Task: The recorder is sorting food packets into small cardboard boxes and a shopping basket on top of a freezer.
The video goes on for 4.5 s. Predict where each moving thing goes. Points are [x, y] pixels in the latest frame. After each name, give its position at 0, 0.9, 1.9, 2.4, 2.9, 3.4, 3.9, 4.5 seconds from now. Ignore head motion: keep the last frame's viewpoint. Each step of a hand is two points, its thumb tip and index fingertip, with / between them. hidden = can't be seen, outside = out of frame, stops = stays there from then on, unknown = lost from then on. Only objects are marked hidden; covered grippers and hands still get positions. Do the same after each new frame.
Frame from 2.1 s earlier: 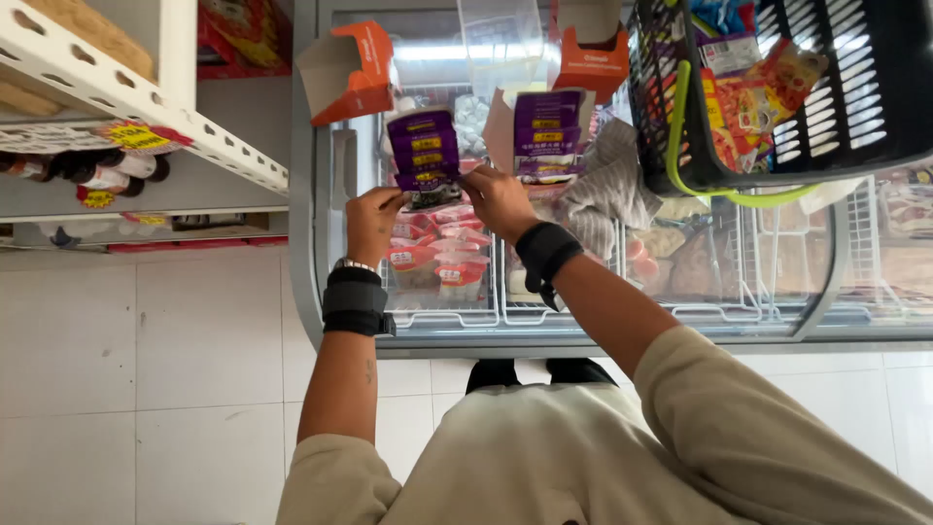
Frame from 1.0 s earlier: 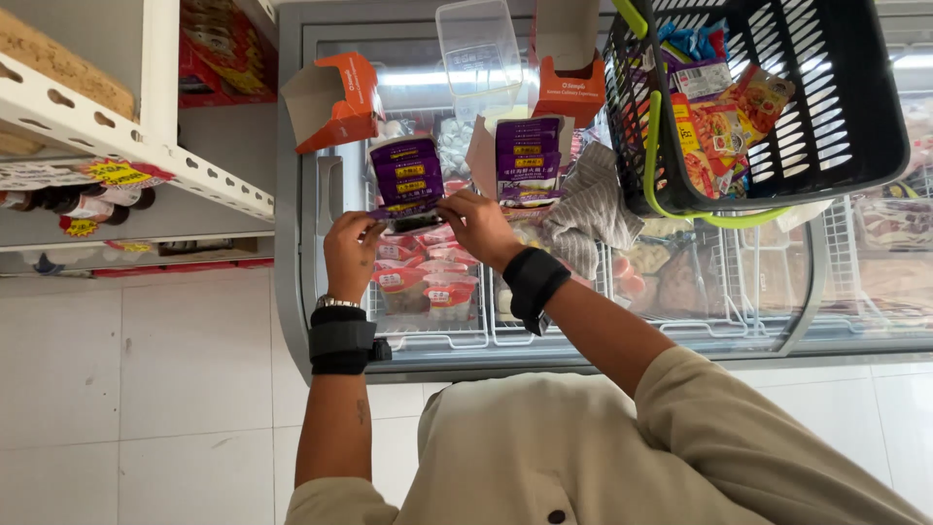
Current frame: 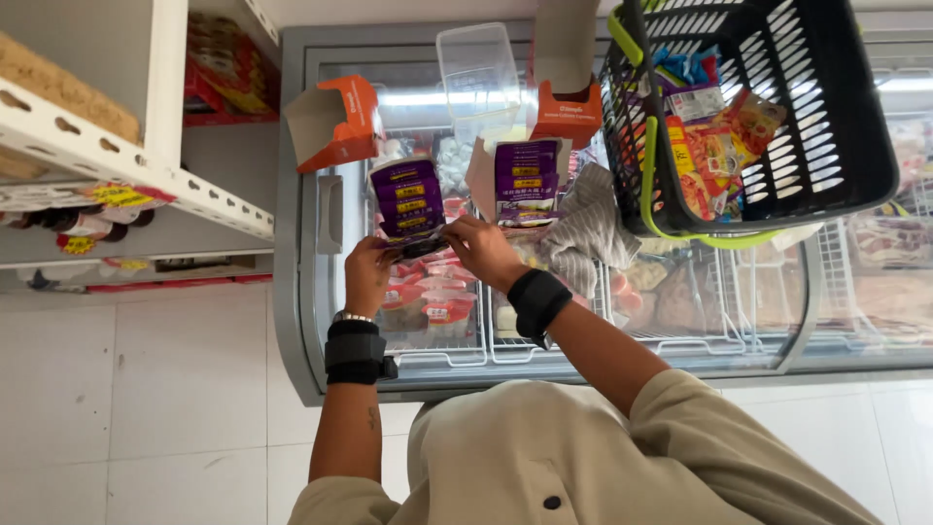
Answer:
black shopping basket with green handles: [744, 114] [744, 114] [744, 114] [717, 98] [762, 64] [734, 105] stops
purple soup base packet: [417, 244] [420, 243] [433, 223] [442, 208] [442, 208] [442, 208] hidden hidden
purple soup base packet: hidden hidden hidden hidden [617, 96] [713, 31] [500, 116] [404, 220]
left hand: [392, 253]/[395, 247] [390, 254]/[392, 248] [691, 50]/[693, 38] [667, 73]/[664, 63] [699, 38]/[699, 30] [678, 61]/[663, 21] [475, 133]/[462, 128] [378, 225]/[373, 225]
right hand: [449, 238]/[444, 232] [451, 241]/[455, 240] [711, 21]/[710, 14] [609, 106]/[620, 98] [626, 96]/[633, 84] [721, 56]/[701, 34] [530, 143]/[517, 116] [434, 214]/[431, 209]

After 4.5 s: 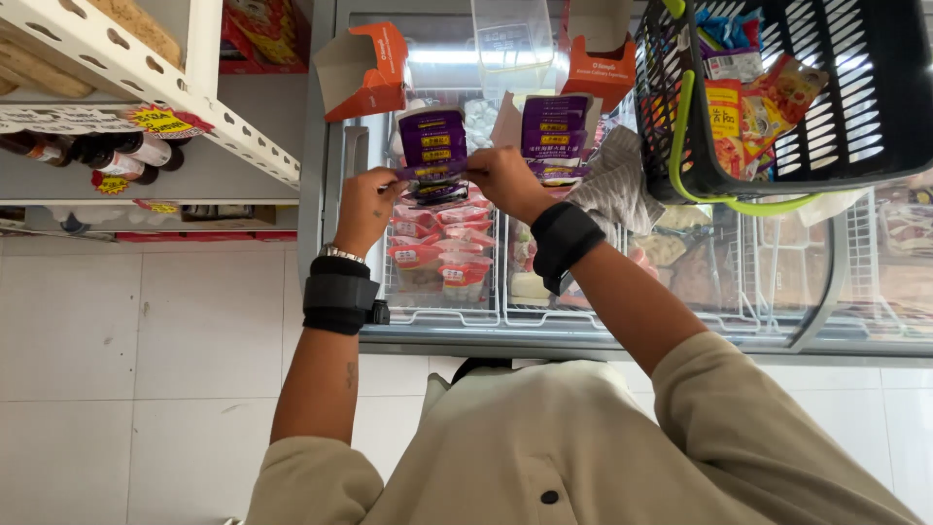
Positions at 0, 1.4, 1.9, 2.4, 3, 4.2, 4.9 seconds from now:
black shopping basket with green handles: [784, 88] [784, 88] [784, 88] [784, 88] [777, 44] [770, 49] [760, 56]
purple soup base packet: hidden hidden hidden hidden hidden [689, 11] outside
left hand: [406, 182]/[401, 182] [403, 205]/[400, 183] [371, 197]/[336, 157] [691, 15]/[704, 4] [711, 19]/[711, 20] [702, 11]/outside [691, 10]/outside
right hand: [464, 174]/[461, 168] [462, 204]/[462, 171] [481, 195]/[480, 159] outside [626, 84]/[632, 47] [680, 45]/[676, 22] [682, 61]/[682, 57]

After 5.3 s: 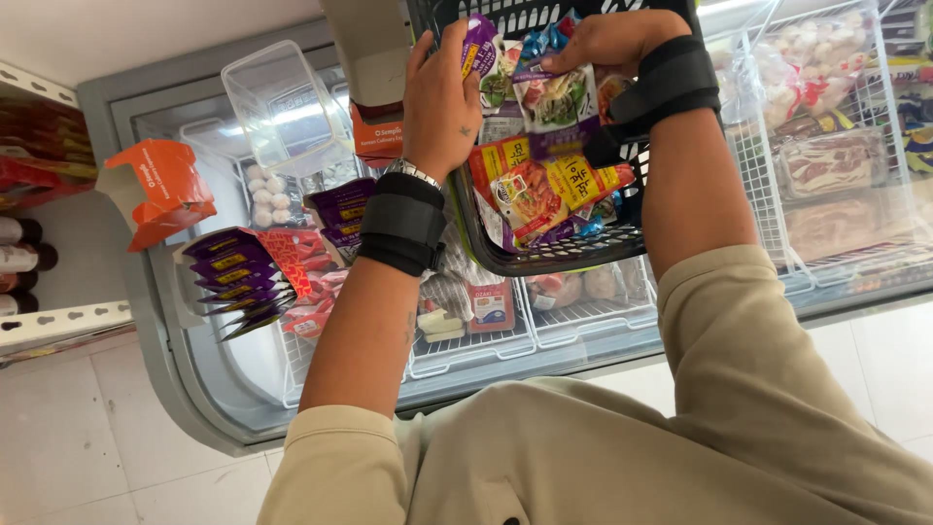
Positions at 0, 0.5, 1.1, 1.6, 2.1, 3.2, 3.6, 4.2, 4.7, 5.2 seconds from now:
black shopping basket with green handles: [561, 109] [589, 123] stops
open red-patterned cardboard box: [367, 51] [367, 51] hidden hidden hidden [393, 11] [250, 99] [335, 325] [353, 321] [353, 323]
purple soup base packet: [490, 61] [506, 74] [367, 218] [279, 310] [218, 325] [198, 129] [87, 224] [335, 304] [336, 311] [318, 325]
left hand: [471, 70]/[464, 23] [496, 85]/[492, 31] [150, 254]/[145, 244] [273, 326]/[237, 301] [220, 342]/[211, 313] [156, 150]/[162, 141] [57, 258]/[73, 226] [311, 322]/[300, 312] [321, 318]/[304, 317] [305, 329]/[270, 323]
right hand: [547, 68]/[558, 73] [533, 70]/[534, 24] [318, 228]/[298, 210] [305, 313]/[300, 302] [244, 319]/[240, 312] [417, 43]/[430, 36] [286, 107]/[278, 79] [364, 351]/[360, 333] [377, 350]/[376, 326] [380, 350]/[377, 317]

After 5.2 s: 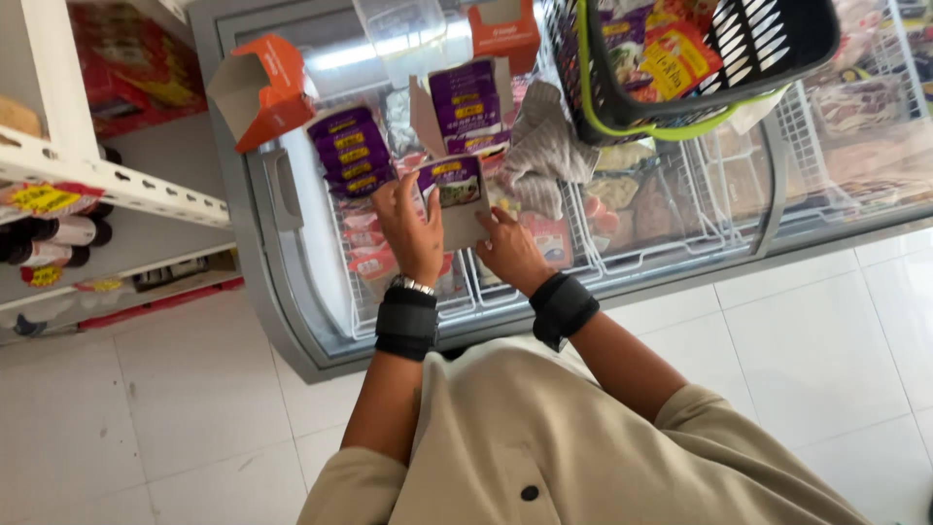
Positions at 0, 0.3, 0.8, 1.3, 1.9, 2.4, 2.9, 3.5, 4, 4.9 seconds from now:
black shopping basket with green handles: [688, 47] [688, 47] [688, 47] outside [681, 1] [681, 1] [681, 1] [681, 1] outside outside
open red-patterned cardboard box: [458, 213] [442, 203] stops
purple soup base packet: [450, 182] [449, 159] [449, 159] [449, 159] hidden hidden hidden hidden hidden hidden
purple soup base packet: hidden hidden hidden [560, 55] outside [434, 157] [441, 180] [443, 187] [410, 186] [410, 186]
left hand: [436, 188]/[414, 169] [432, 151]/[423, 124] outside [610, 8]/outside outside [413, 150]/[409, 148] [429, 181]/[420, 173] [436, 164]/[413, 142] outside outside
right hand: [481, 241]/[479, 209] [508, 213]/[503, 179] outside [594, 49]/[588, 39] outside [480, 156]/[479, 144] [488, 187]/[484, 158] [493, 174]/[483, 140] outside [543, 48]/[556, 39]

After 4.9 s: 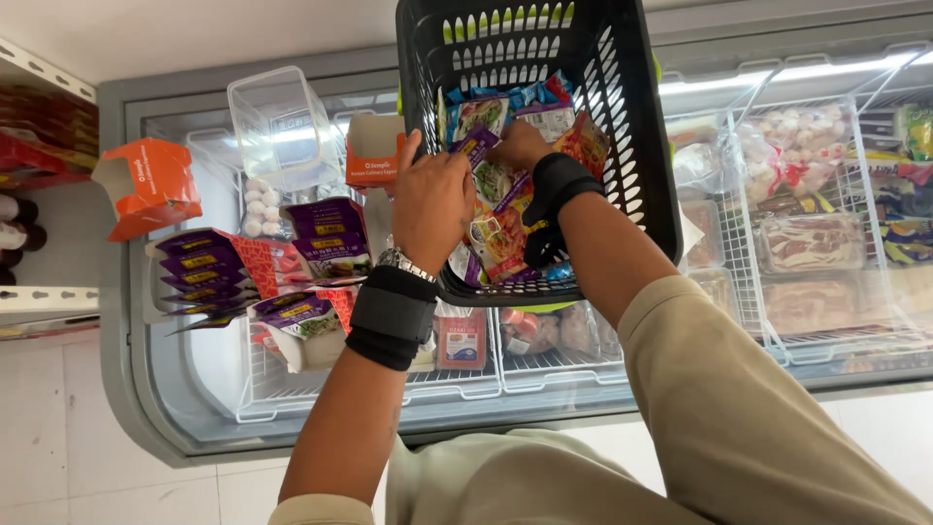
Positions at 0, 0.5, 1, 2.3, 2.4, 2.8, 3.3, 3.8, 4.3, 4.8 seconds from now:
black shopping basket with green handles: [536, 146] [550, 156] [471, 266] stops
purple soup base packet: [299, 314] [299, 314] [299, 314] [303, 329] [292, 339] [254, 335] hidden hidden hidden hidden
purple soup base packet: [484, 160] [499, 119] [420, 186] [375, 361] [371, 355] [312, 338] [293, 309] [322, 322] [320, 318] [325, 297]
left hand: [468, 174]/[463, 178] [470, 169]/[465, 174] [368, 185]/[401, 159] [285, 327]/[282, 311] [277, 330]/[268, 315] [312, 352]/[300, 330] [280, 347]/[263, 314] [304, 350]/[289, 334] [311, 348]/[270, 322] [318, 331]/[261, 297]
right hand: [486, 160]/[508, 145] [496, 100]/[502, 71] [424, 190]/[459, 196] [364, 331]/[380, 331] [353, 336]/[370, 332] [288, 357]/[290, 339] [327, 344]/[322, 325] [351, 343]/[376, 334] [343, 346]/[362, 309] [351, 323]/[374, 310]

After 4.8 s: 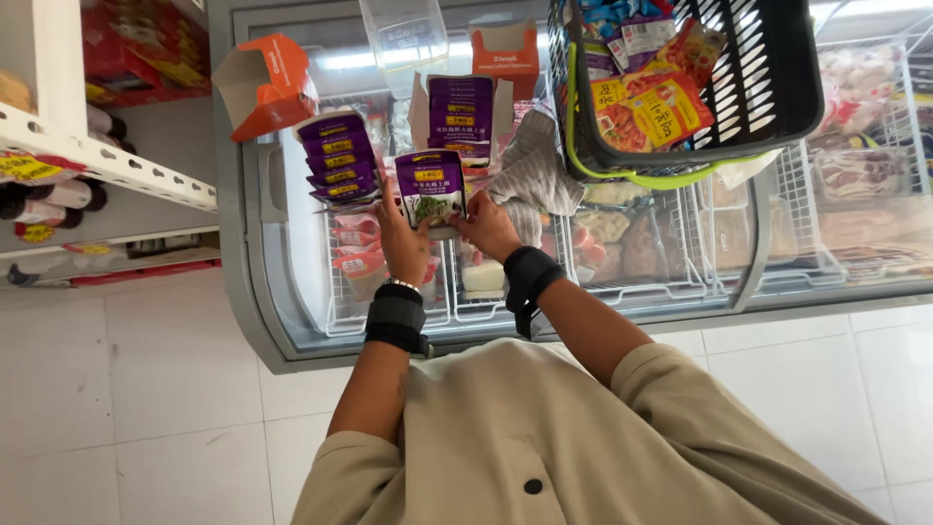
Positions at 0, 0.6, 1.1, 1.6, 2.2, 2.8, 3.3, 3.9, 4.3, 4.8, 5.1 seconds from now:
black shopping basket with green handles: [685, 76] [685, 76] outside outside outside [686, 8] [686, 1] [677, 3] [686, 3] [684, 8] outside
open red-patterned cardboard box: [434, 219] [448, 160] stops
purple soup base packet: [432, 191] [449, 150] stops
purple and white sauce packet: hidden hidden hidden hidden [618, 30] [620, 60] [605, 113] stops
purple and white sauce packet: hidden hidden hidden hidden outside outside outside [638, 12] [607, 36] outside outside
left hand: [430, 219]/[386, 177] [442, 176]/[426, 152] [634, 8]/outside [619, 13]/[616, 6] outside [638, 18]/outside outside [607, 1]/[597, 2] [608, 1]/[598, 0] outside/[598, 3] outside
right hand: [452, 220]/[472, 209] [617, 95]/[611, 72] [618, 31]/[626, 20] [584, 81]/[599, 25] outside outside [562, 72]/[564, 65] [553, 69]/[559, 33] [584, 17]/[589, 16] [607, 34]/[605, 32] [597, 43]/[590, 28]

